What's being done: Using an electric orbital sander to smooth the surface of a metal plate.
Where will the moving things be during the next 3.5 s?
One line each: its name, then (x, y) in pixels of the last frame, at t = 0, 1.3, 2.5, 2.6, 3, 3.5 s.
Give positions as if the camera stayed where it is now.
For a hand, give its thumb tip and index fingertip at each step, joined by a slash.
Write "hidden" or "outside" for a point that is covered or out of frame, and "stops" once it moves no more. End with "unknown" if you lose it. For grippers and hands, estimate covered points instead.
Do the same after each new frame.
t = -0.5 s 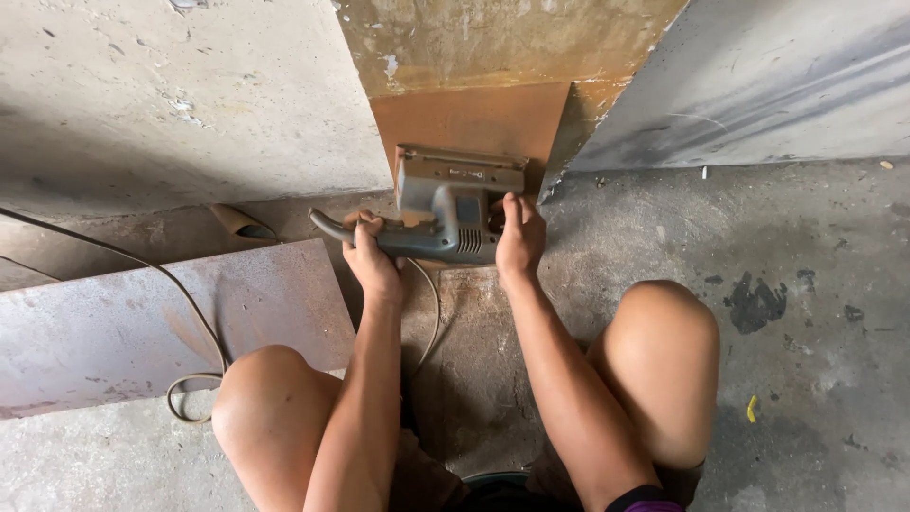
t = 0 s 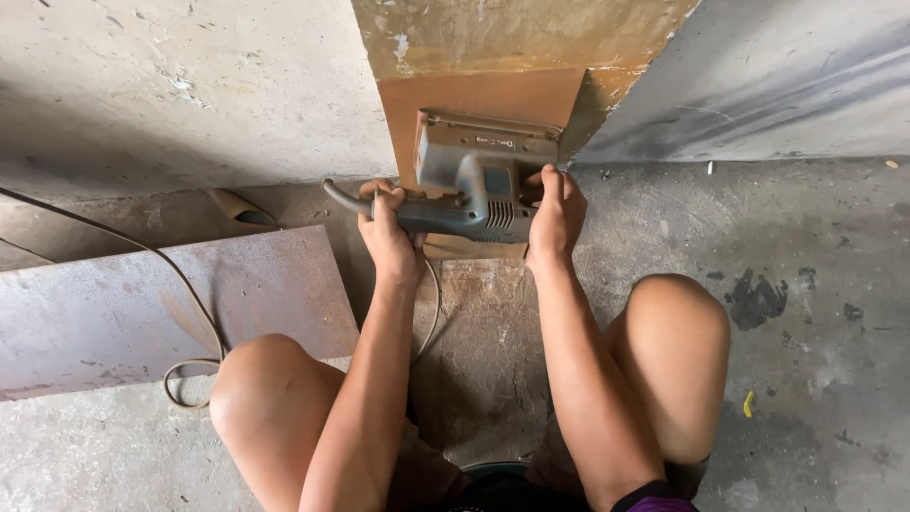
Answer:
gray corded electric orbital sander: (481, 182) (563, 289) (548, 341) (548, 342) (548, 339) (551, 299)
left hand: (396, 191)/(390, 196) (480, 335)/(473, 359) (415, 151)/(402, 179) (415, 145)/(397, 180) (418, 157)/(399, 165) (564, 358)/(501, 375)
right hand: (547, 169)/(531, 183) (598, 303)/(590, 305) (581, 345)/(600, 350) (580, 346)/(600, 350) (578, 342)/(597, 349) (539, 332)/(581, 311)

